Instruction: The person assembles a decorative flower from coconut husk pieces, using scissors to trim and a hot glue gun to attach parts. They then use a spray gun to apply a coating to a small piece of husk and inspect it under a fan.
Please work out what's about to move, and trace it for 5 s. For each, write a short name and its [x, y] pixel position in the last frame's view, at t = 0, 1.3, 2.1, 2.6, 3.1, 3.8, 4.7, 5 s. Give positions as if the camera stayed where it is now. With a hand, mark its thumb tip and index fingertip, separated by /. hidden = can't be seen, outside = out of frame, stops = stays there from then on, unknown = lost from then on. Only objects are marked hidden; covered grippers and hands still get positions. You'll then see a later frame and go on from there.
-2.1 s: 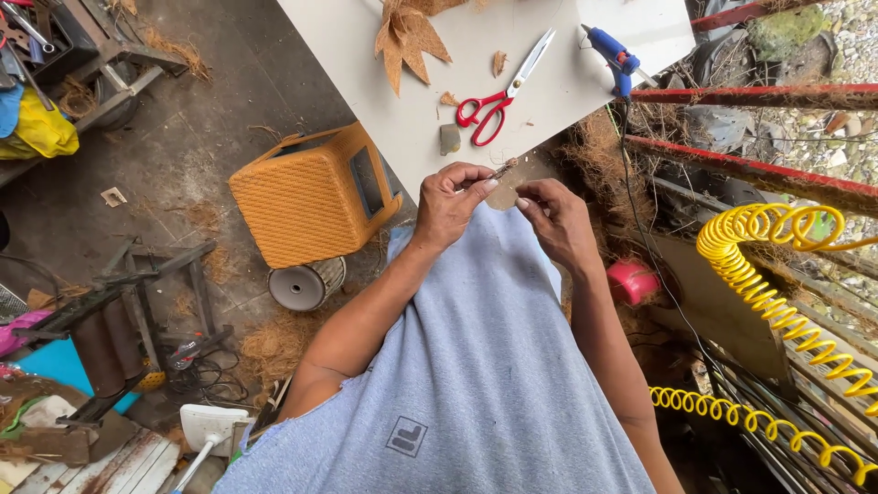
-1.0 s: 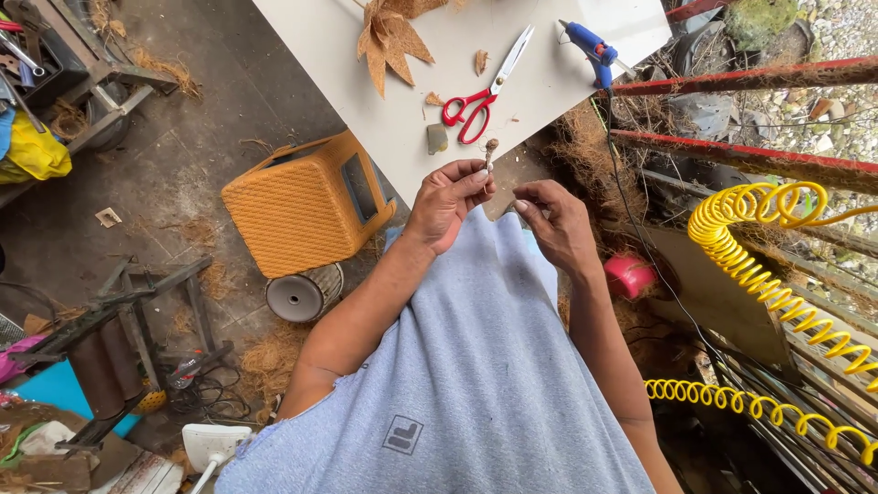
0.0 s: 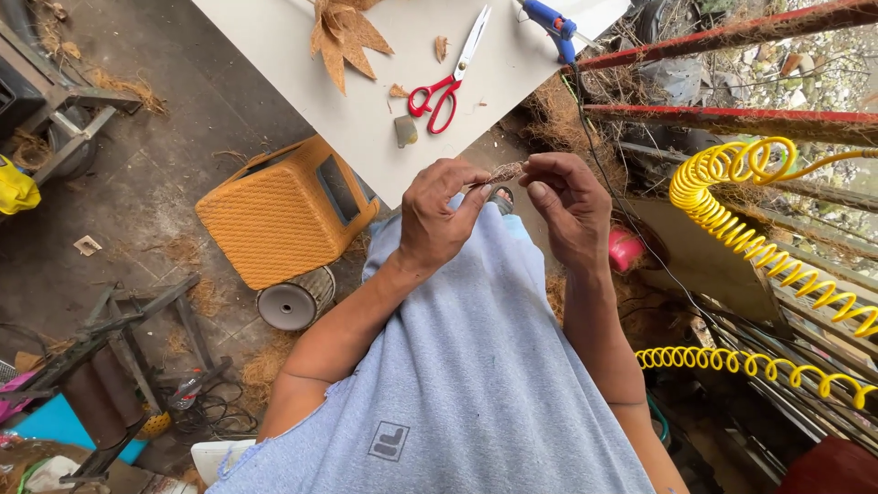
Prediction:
small coconut husk piece: [503, 173] [621, 317] [296, 411] [272, 370] [287, 354] [295, 353] [285, 371] [286, 376]
left hand: [487, 183]/[490, 178] [617, 346]/[622, 338] [314, 420]/[256, 428] [304, 370]/[233, 365] [314, 362]/[266, 355] [296, 372]/[243, 356] [298, 368]/[242, 356] [297, 374]/[262, 340]
right hand: [530, 182]/[532, 160] [628, 315]/[630, 286] [331, 422]/[309, 382] [278, 385]/[260, 340] [280, 371]/[271, 342] [302, 338]/[298, 319] [286, 368]/[272, 363] [275, 384]/[263, 380]

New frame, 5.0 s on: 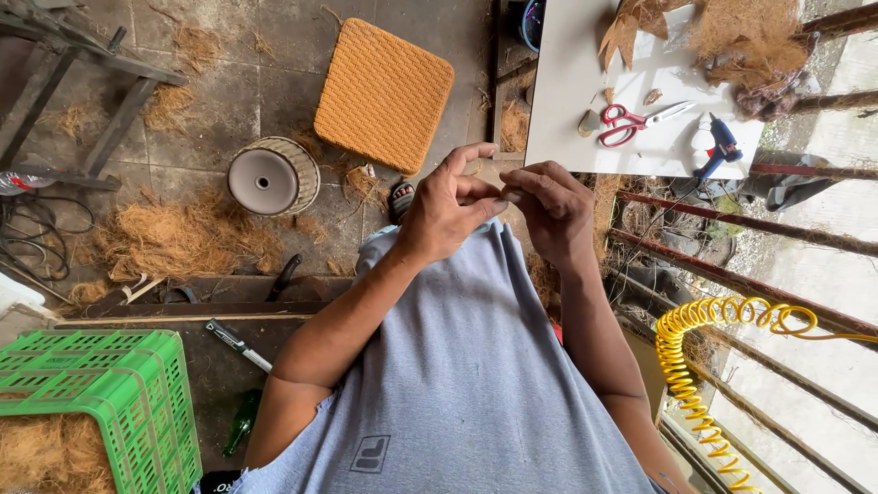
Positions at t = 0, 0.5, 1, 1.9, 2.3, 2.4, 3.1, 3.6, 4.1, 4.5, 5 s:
small coconut husk piece: [505, 193] [515, 192] [520, 199] [523, 198] [523, 211] [522, 212] [434, 203] [372, 174] [267, 26] outside outside
left hand: [505, 202]/[493, 149] [513, 206]/[503, 153] [523, 211]/[512, 160] [520, 213]/[520, 164] [516, 218]/[524, 169] [515, 213]/[522, 169] [420, 199]/[401, 164] [363, 206]/[332, 183] [157, 204]/[184, 221] outside/[37, 109] outside
right hand: [504, 190]/[500, 177] [518, 191]/[521, 167] [516, 194]/[519, 169] [533, 207]/[525, 180] [526, 213]/[520, 198] [526, 213]/[520, 199] [439, 189]/[439, 184] [386, 164]/[381, 151] [284, 19]/[271, 4] outside outside

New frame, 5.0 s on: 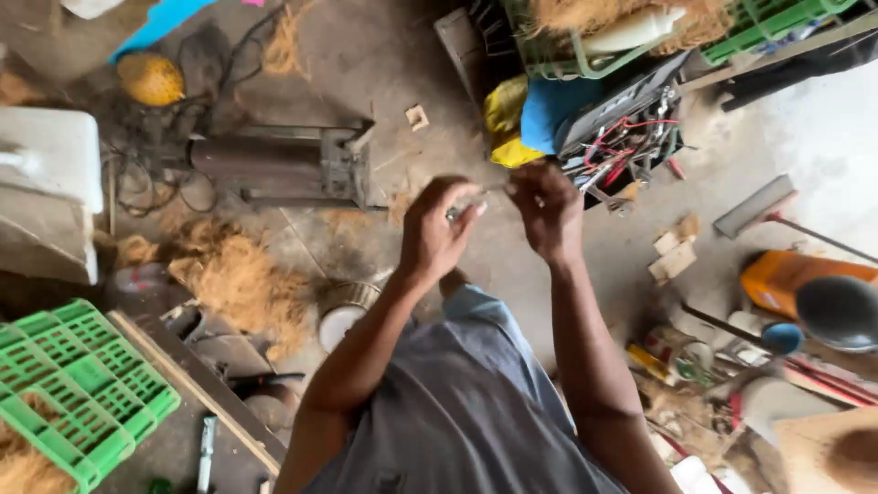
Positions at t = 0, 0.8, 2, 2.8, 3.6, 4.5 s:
small coconut husk piece: [494, 189] outside outside outside outside outside
left hand: [480, 197]/[478, 178] outside outside outside outside outside
right hand: [510, 177]/[517, 167] outside outside outside outside outside

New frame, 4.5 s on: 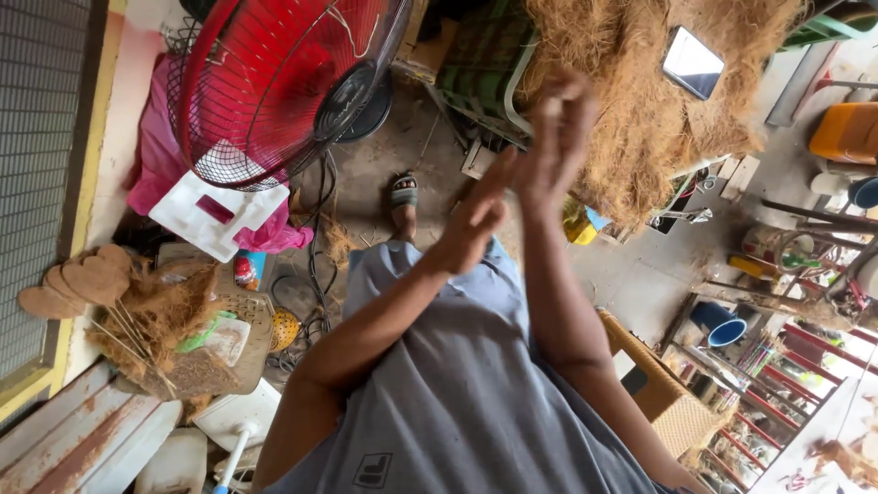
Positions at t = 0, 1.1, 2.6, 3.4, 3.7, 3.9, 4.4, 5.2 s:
small coconut husk piece: [562, 93] [472, 73] [515, 105] [404, 121] [376, 112] [368, 110] [366, 105] [375, 103]
left hand: [500, 208]/[512, 154] [475, 250]/[474, 174] [433, 213]/[444, 222] [396, 161]/[391, 153] [379, 128]/[378, 111] [377, 118]/[374, 107] [379, 110]/[377, 103] [386, 109]/[392, 99]
right hand: [551, 104]/[550, 90] [454, 94]/[441, 77] [504, 114]/[492, 119] [402, 136]/[405, 142] [385, 126]/[381, 125] [385, 130]/[371, 111] [384, 129]/[380, 125] [395, 127]/[392, 117]

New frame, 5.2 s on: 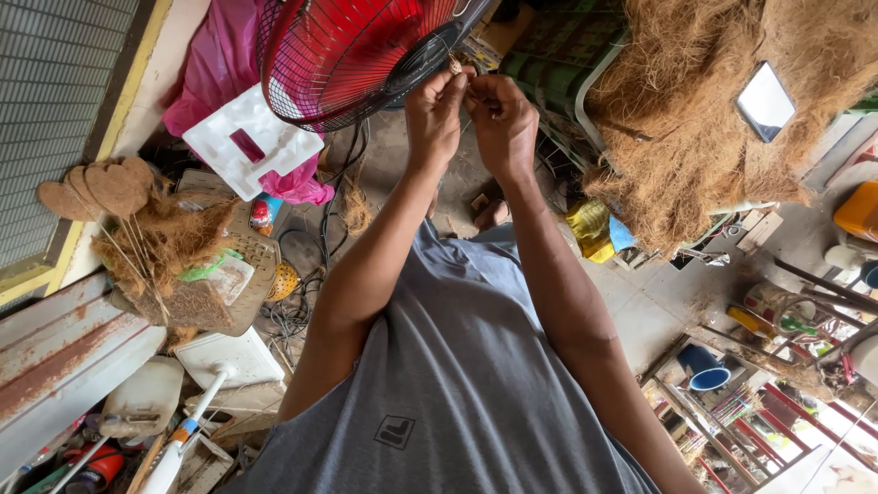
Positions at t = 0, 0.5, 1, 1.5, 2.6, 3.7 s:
small coconut husk piece: [457, 69] [531, 87] [528, 81] [530, 88] [543, 128] [796, 416]
left hand: [465, 77]/[473, 69] [530, 104]/[534, 108] [545, 102]/[538, 99] [537, 109]/[520, 111] [555, 139]/[543, 134] [794, 424]/[789, 417]
right hand: [471, 98]/[471, 87] [543, 92]/[542, 70] [570, 101]/[565, 88] [545, 96]/[540, 75] [552, 126]/[561, 112] [827, 449]/[837, 438]

